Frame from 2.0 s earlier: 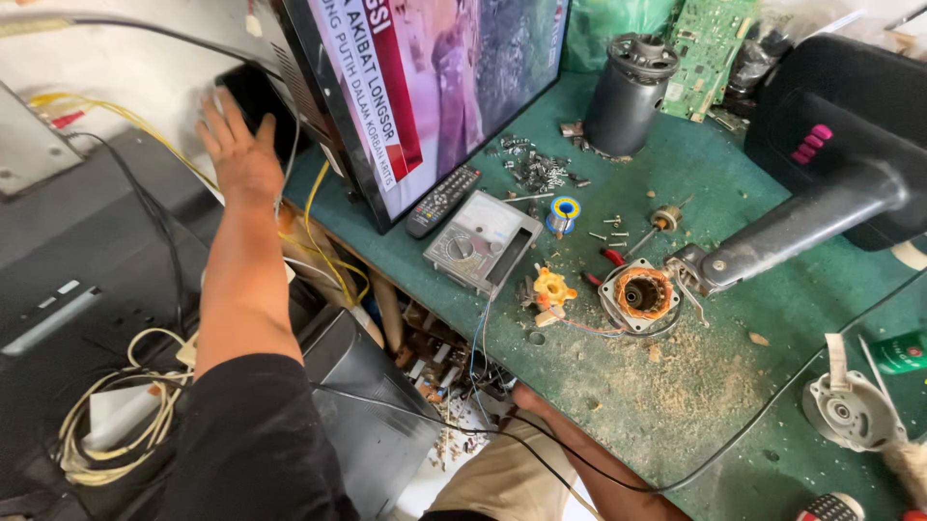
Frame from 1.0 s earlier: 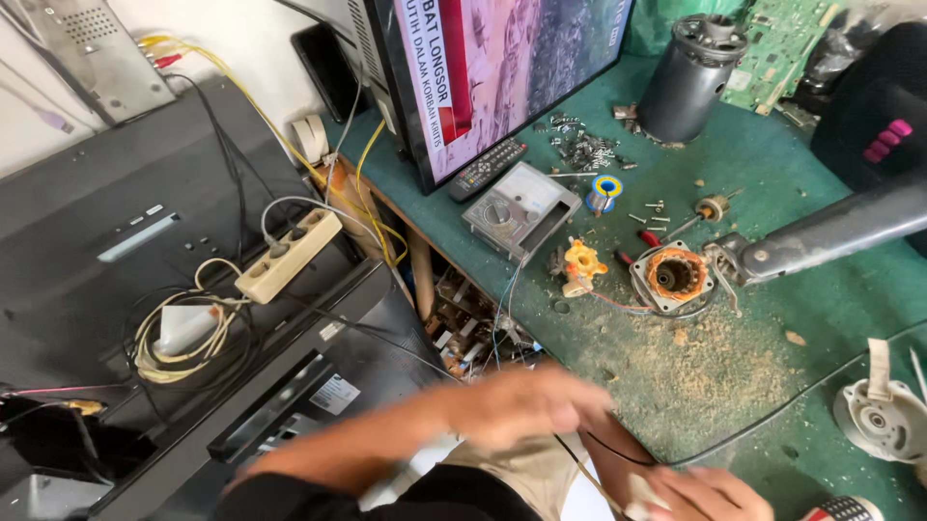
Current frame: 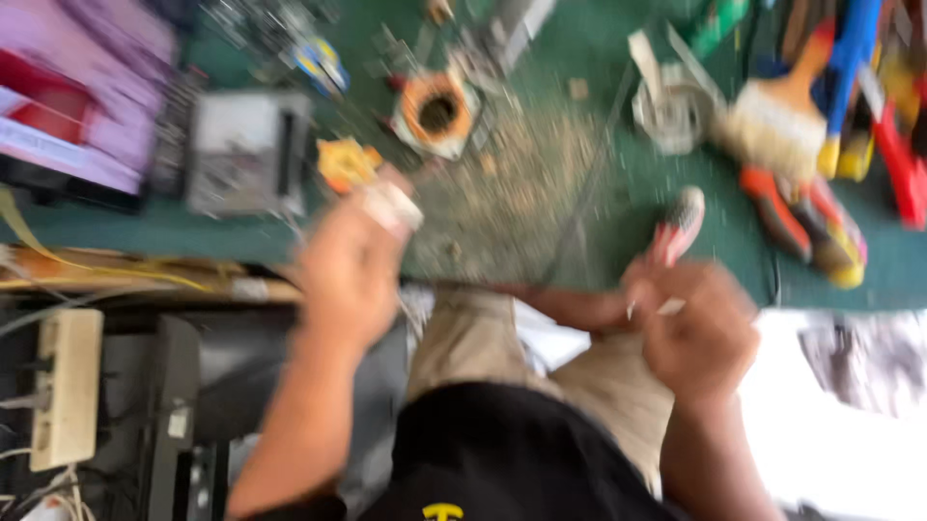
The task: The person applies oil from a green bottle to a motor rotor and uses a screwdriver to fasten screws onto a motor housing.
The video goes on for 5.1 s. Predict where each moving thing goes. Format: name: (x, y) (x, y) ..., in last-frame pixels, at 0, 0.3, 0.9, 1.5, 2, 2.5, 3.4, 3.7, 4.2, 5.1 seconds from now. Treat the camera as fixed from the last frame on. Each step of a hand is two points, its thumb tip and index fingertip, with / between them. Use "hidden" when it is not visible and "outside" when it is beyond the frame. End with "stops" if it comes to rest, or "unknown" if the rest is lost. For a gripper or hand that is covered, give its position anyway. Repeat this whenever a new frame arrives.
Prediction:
white round motor end cover: (676, 110) (676, 110) (689, 94) outside (634, 56) (641, 138) (653, 234) (653, 234) (634, 207) (626, 226)
stars-and-stripes screwdriver: (675, 232) (675, 232) (719, 194) (721, 191) (772, 172) (770, 195) (817, 185) (811, 186) (809, 197) (784, 306)
crumpled white tissue: (391, 208) (323, 81) (376, 83) stops
small paper label strip: (646, 64) (646, 64) (654, 38) hidden hidden (609, 89) stops
small round bushing retainer: (673, 101) (673, 101) (674, 100) hidden hidden hidden (649, 235) (644, 235) hidden hidden
left hand: (383, 210)/(395, 181) (337, 89)/(290, 41) (647, 104)/(637, 98) (629, 23)/outside (576, 96)/(591, 75) (584, 159)/(598, 145) (638, 289)/(642, 187) (647, 279)/(656, 184) (600, 218)/(623, 147) (603, 262)/(624, 186)
right hand: (642, 275)/(635, 277) (678, 228)/(733, 209) (715, 180)/(747, 135) (729, 176)/(782, 143) (752, 175)/(799, 166) (767, 182)/(803, 177) (828, 190)/(847, 190) (820, 189)/(843, 189) (797, 192)/(834, 194) (756, 336)/(808, 321)

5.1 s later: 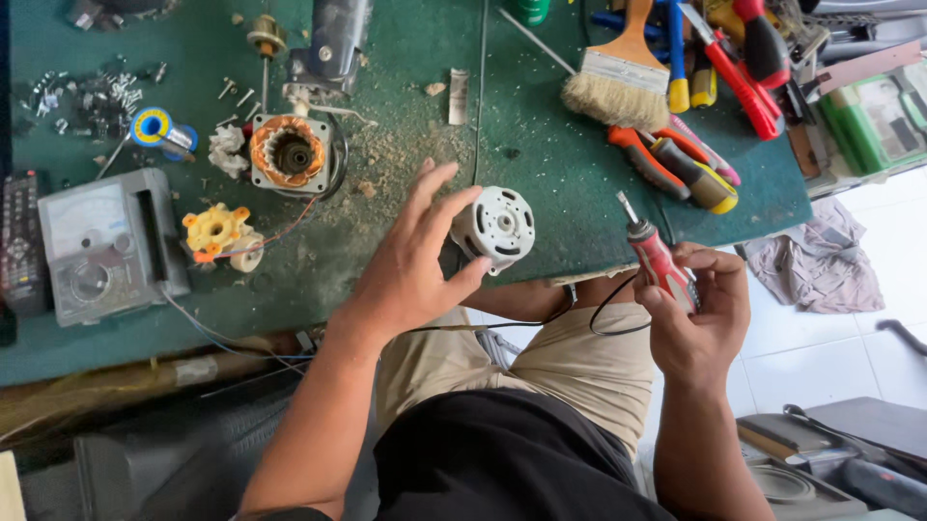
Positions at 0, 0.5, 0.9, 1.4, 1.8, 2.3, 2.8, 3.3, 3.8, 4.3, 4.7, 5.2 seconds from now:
white round motor end cover: (495, 227) (462, 235) (487, 224) (521, 221) (517, 223) (522, 220) (522, 222) (521, 222) (520, 224) (521, 221) (506, 226) (517, 219)
stars-and-stripes screwdriver: (658, 262) (581, 338) (635, 299) (609, 277) (564, 259) (551, 247) (550, 248) (552, 259) (559, 259) (555, 258) (626, 260) (601, 268)
left hand: (488, 266)/(479, 191) (498, 313)/(499, 305) (510, 270)/(480, 176) (549, 269)/(501, 180) (547, 260)/(497, 185) (545, 266)/(499, 188) (546, 266)/(500, 188) (546, 262)/(497, 188) (543, 265)/(496, 188) (541, 265)/(496, 188) (529, 273)/(483, 169) (549, 268)/(491, 171)
right hand: (652, 293)/(695, 266) (574, 345)/(599, 325) (635, 314)/(665, 290) (604, 288)/(616, 260) (564, 267)/(560, 240) (560, 256)/(546, 237) (558, 259)/(543, 243) (550, 264)/(558, 262) (549, 269)/(555, 256) (550, 270)/(553, 258) (614, 273)/(633, 247) (596, 283)/(599, 253)

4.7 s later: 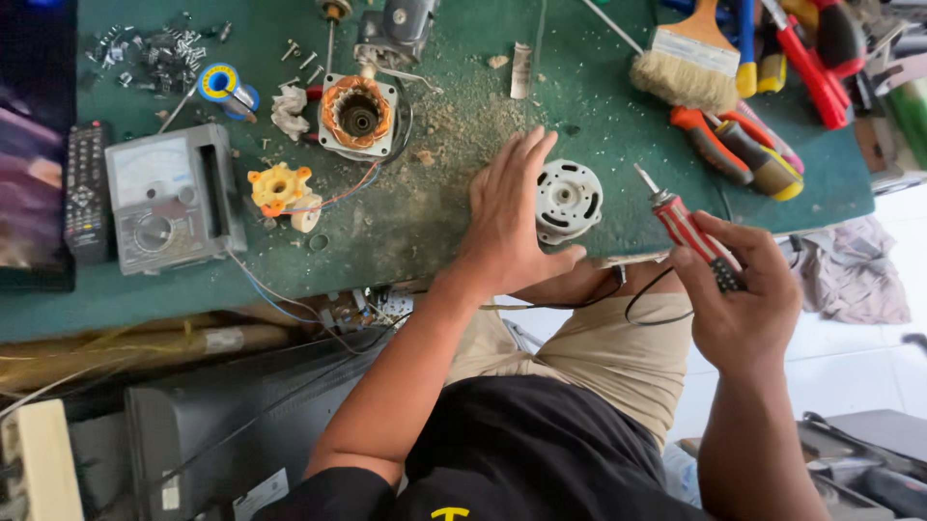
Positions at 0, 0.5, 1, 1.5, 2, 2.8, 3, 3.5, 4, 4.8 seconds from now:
stars-and-stripes screwdriver: (691, 236) (666, 242) (625, 232) (607, 227) (601, 237) (606, 239) (602, 229) (595, 221) (607, 229) (620, 233)
left hand: (584, 248)/(547, 140) (606, 244)/(554, 143) (603, 241)/(555, 161) (596, 242)/(555, 169) (585, 240)/(552, 163) (589, 238)/(551, 162) (584, 237)/(551, 162) (588, 235)/(551, 162) (599, 236)/(550, 157) (599, 241)/(550, 160)
right hand: (677, 248)/(699, 223) (659, 257)/(665, 227) (625, 246)/(613, 209) (610, 253)/(602, 214) (593, 261)/(599, 233) (594, 256)/(595, 225) (608, 262)/(596, 230) (599, 258)/(599, 226) (602, 249)/(600, 221) (604, 248)/(613, 228)

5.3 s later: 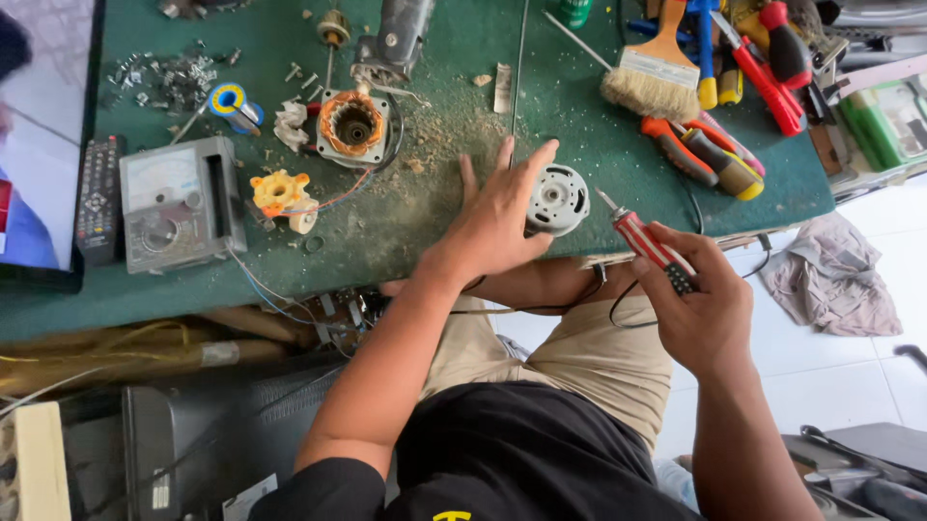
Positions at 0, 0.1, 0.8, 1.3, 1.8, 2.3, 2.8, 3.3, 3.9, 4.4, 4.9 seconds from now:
stars-and-stripes screwdriver: (650, 247) (652, 247) (618, 229) (590, 217) (585, 224) (584, 227) (578, 210) (549, 157) (549, 164) (570, 154) (645, 215)
left hand: (547, 243)/(550, 142) (564, 228)/(542, 137) (577, 232)/(533, 155) (575, 228)/(525, 166) (567, 225)/(527, 164) (569, 227)/(527, 166) (565, 228)/(525, 167) (577, 230)/(525, 172) (578, 230)/(525, 174) (576, 229)/(522, 174) (564, 231)/(524, 139)
right hand: (643, 259)/(656, 225) (645, 256)/(660, 222) (608, 240)/(612, 213) (585, 230)/(583, 210) (577, 237)/(583, 221) (572, 238)/(582, 220) (567, 223)/(576, 207) (560, 157)/(569, 158) (549, 169)/(564, 148) (560, 170)/(578, 159) (644, 226)/(651, 208)

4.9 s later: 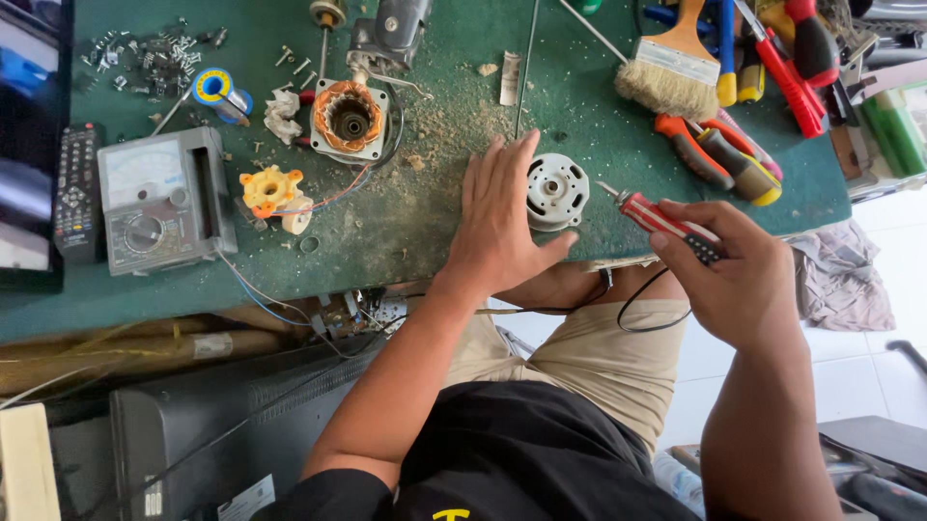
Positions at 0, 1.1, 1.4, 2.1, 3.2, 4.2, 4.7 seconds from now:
stars-and-stripes screwdriver: (662, 224) (600, 230) (593, 216) hidden (600, 221) (656, 221) (635, 238)
left hand: (574, 238)/(535, 140) (586, 230)/(541, 172) (580, 231)/(540, 169) (576, 229)/(538, 169) (581, 229)/(536, 152) (574, 228)/(547, 146) (594, 235)/(539, 141)
right hand: (661, 237)/(668, 217) (600, 244)/(598, 216) (591, 232)/(585, 204) (582, 196)/(598, 203) (590, 232)/(589, 210) (651, 228)/(658, 204) (628, 248)/(632, 221)

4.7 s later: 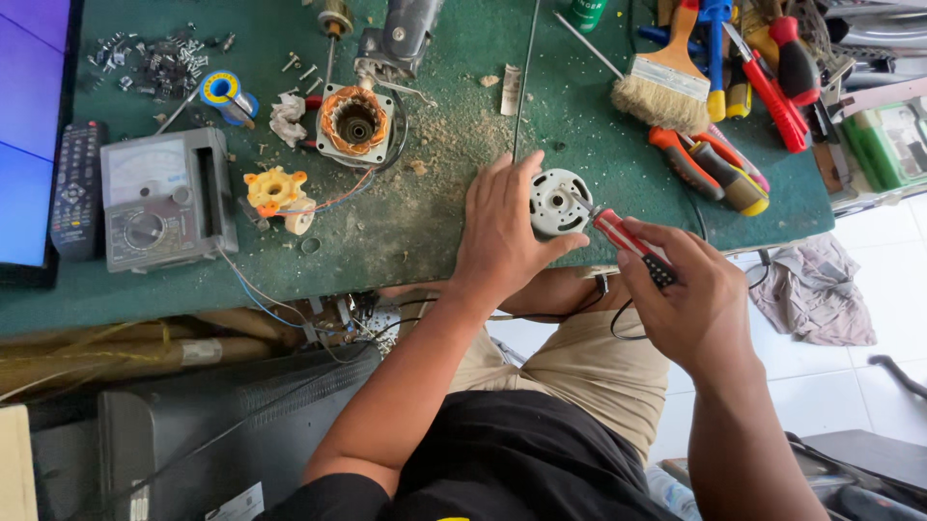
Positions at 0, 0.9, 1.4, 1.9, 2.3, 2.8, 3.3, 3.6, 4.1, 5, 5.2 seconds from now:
white round motor end cover: (559, 203) (557, 203) (559, 203) (558, 205) (558, 205) (558, 206) (558, 201) (529, 158) (447, 153) (467, 165) (456, 160)
stars-and-stripes screwdriver: (629, 245) (592, 239) (577, 225) (570, 176) (566, 184) (572, 176) (663, 188) (629, 164) (611, 146) (627, 164) (627, 164)
left hand: (589, 242)/(537, 151) (574, 239)/(537, 165) (569, 240)/(536, 167) (581, 244)/(538, 173) (581, 243)/(540, 174) (581, 243)/(541, 173) (581, 232)/(537, 161) (542, 195)/(492, 138) (409, 177)/(423, 140) (424, 181)/(435, 136) (418, 174)/(431, 122)
right hand: (622, 254)/(626, 227) (583, 253)/(588, 225) (562, 236)/(569, 213) (581, 168)/(583, 179) (574, 179)/(587, 181) (585, 163)/(599, 165) (658, 197)/(653, 173) (618, 185)/(624, 153) (568, 197)/(575, 177) (516, 195)/(515, 184) (562, 163)/(572, 165)

